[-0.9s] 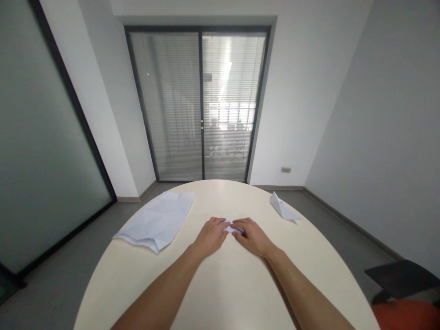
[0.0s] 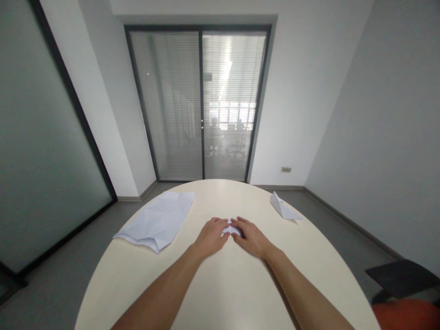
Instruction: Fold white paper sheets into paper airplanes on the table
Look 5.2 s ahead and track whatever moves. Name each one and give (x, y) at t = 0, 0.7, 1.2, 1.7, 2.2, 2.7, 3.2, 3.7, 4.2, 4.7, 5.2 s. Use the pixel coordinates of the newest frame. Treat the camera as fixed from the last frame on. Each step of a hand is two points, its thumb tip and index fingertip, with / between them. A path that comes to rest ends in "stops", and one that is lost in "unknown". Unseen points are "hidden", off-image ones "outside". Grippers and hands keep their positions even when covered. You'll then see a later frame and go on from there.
folded white paper boat: (230, 228) (230, 222) (230, 220) (230, 220) (230, 220) (231, 220) (231, 219) (231, 220) (234, 221) (234, 221) (230, 224)
left hand: (228, 233)/(232, 225) (224, 227)/(224, 227) (220, 225)/(221, 225) (218, 224)/(219, 225) (218, 223)/(219, 225) (218, 223)/(220, 225) (218, 223)/(219, 225) (219, 224)/(220, 223) (222, 224)/(224, 220) (224, 226)/(226, 215) (221, 222)/(221, 220)
right hand: (234, 234)/(229, 225) (239, 226)/(236, 225) (242, 224)/(240, 224) (244, 223)/(243, 225) (245, 224)/(243, 224) (245, 223)/(242, 222) (245, 221)/(242, 219) (245, 219)/(242, 219) (246, 216)/(242, 214) (245, 215)/(241, 211) (238, 223)/(234, 223)

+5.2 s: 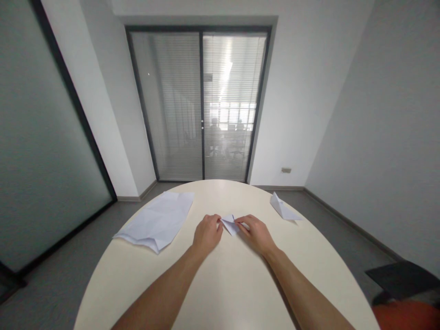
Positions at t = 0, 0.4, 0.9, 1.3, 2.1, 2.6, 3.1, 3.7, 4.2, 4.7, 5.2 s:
folded white paper boat: (230, 225) (230, 224) (230, 224) (229, 225) (230, 228) (231, 234) (231, 232) stops
left hand: (221, 223)/(221, 220) (223, 226)/(226, 222) (225, 228)/(226, 225) (227, 231)/(227, 229) (228, 235)/(231, 230) (228, 234)/(230, 233) (228, 233)/(230, 227) (228, 232)/(229, 225) (230, 233)/(227, 224) (225, 228)/(227, 226) (228, 233)/(231, 229)
right hand: (238, 224)/(234, 223) (236, 228)/(232, 229) (234, 234)/(230, 236) (234, 235)/(229, 227) (232, 236)/(227, 230) (236, 234)/(231, 234) (233, 239)/(229, 224) (231, 239)/(229, 221) (230, 239)/(231, 220) (234, 233)/(229, 224) (236, 230)/(232, 223)

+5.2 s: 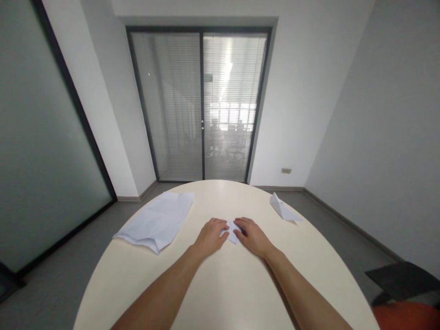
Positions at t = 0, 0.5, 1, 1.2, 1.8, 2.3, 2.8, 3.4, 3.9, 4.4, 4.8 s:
folded white paper boat: (232, 231) (232, 231) (232, 230) (232, 230) (231, 230) (231, 229) (232, 225) (232, 227) (232, 229) (228, 223) (226, 220)
left hand: (228, 233)/(231, 229) (227, 232)/(229, 227) (227, 230)/(228, 225) (226, 230)/(226, 226) (224, 230)/(223, 228) (224, 230)/(224, 225) (224, 221)/(227, 217) (226, 221)/(228, 222) (224, 220)/(227, 222) (214, 214)/(216, 213) (210, 212)/(211, 211)
right hand: (236, 231)/(232, 223) (237, 228)/(238, 226) (233, 229)/(236, 228) (235, 229)/(240, 225) (237, 230)/(241, 230) (237, 227)/(240, 228) (239, 219)/(237, 215) (237, 222)/(230, 216) (238, 221)/(235, 220) (243, 219)/(238, 217) (241, 222)/(240, 221)

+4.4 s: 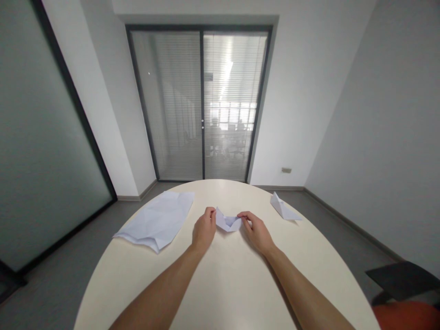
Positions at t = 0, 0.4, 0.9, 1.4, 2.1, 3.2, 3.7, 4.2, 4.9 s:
left hand: (214, 213)/(216, 213) (210, 211)/(211, 210) (213, 212)/(212, 209) (222, 218)/(218, 211) (222, 218)/(217, 213) (228, 226)/(232, 226) (227, 232)/(229, 233) stops
right hand: (243, 218)/(238, 217) (241, 221)/(240, 221) (243, 220)/(244, 222) (244, 219)/(243, 221) (236, 224)/(235, 216) (234, 226)/(230, 227) (237, 231)/(232, 233) (235, 231)/(230, 232) (235, 229)/(230, 227)

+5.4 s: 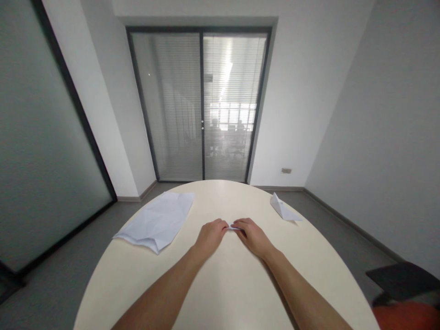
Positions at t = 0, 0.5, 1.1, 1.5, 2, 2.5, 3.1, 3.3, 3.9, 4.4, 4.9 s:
folded white paper boat: (231, 227) (232, 225) (234, 215) (233, 215) (234, 218) (232, 214) (236, 215) (236, 213) (241, 209) (267, 202) (268, 205)
left hand: (227, 228)/(229, 230) (224, 228)/(228, 227) (219, 223)/(223, 216) (216, 224)/(222, 214) (217, 224)/(223, 217) (223, 225)/(226, 216) (226, 229)/(229, 223) (227, 231)/(232, 225) (225, 232)/(230, 225) stops
right hand: (237, 230)/(229, 228) (243, 226)/(238, 226) (249, 219)/(252, 206) (248, 220)/(252, 206) (249, 221)/(247, 212) (246, 222)/(244, 214) (231, 231)/(235, 226) (237, 226)/(237, 225) (251, 215)/(250, 215) (279, 211)/(278, 208) (280, 212)/(280, 212)

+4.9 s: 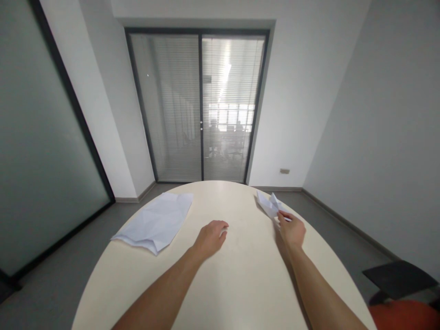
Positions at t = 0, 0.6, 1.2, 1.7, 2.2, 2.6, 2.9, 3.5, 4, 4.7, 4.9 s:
creased white paper sheet: (157, 221) (157, 221) (157, 221) (157, 221) (157, 221) (157, 221) (157, 221) (157, 220) (176, 207) (227, 239) (228, 239)
left hand: (225, 232)/(229, 228) (225, 232)/(229, 228) (225, 232)/(229, 229) (225, 232)/(229, 230) (224, 231)/(229, 229) (208, 224)/(202, 216) (200, 221)/(192, 212) (198, 220)/(189, 210) (209, 217)/(205, 198) (244, 244)/(245, 245) (231, 238)/(225, 223)
right hand: (279, 213)/(279, 213) (278, 213)/(281, 212) (277, 217)/(275, 214) (270, 213)/(274, 211) (279, 214)/(281, 210) (247, 220)/(246, 216) (241, 227)/(240, 222) (241, 227)/(239, 222) (241, 226)/(239, 221) (239, 225)/(235, 218) (237, 232)/(235, 222)

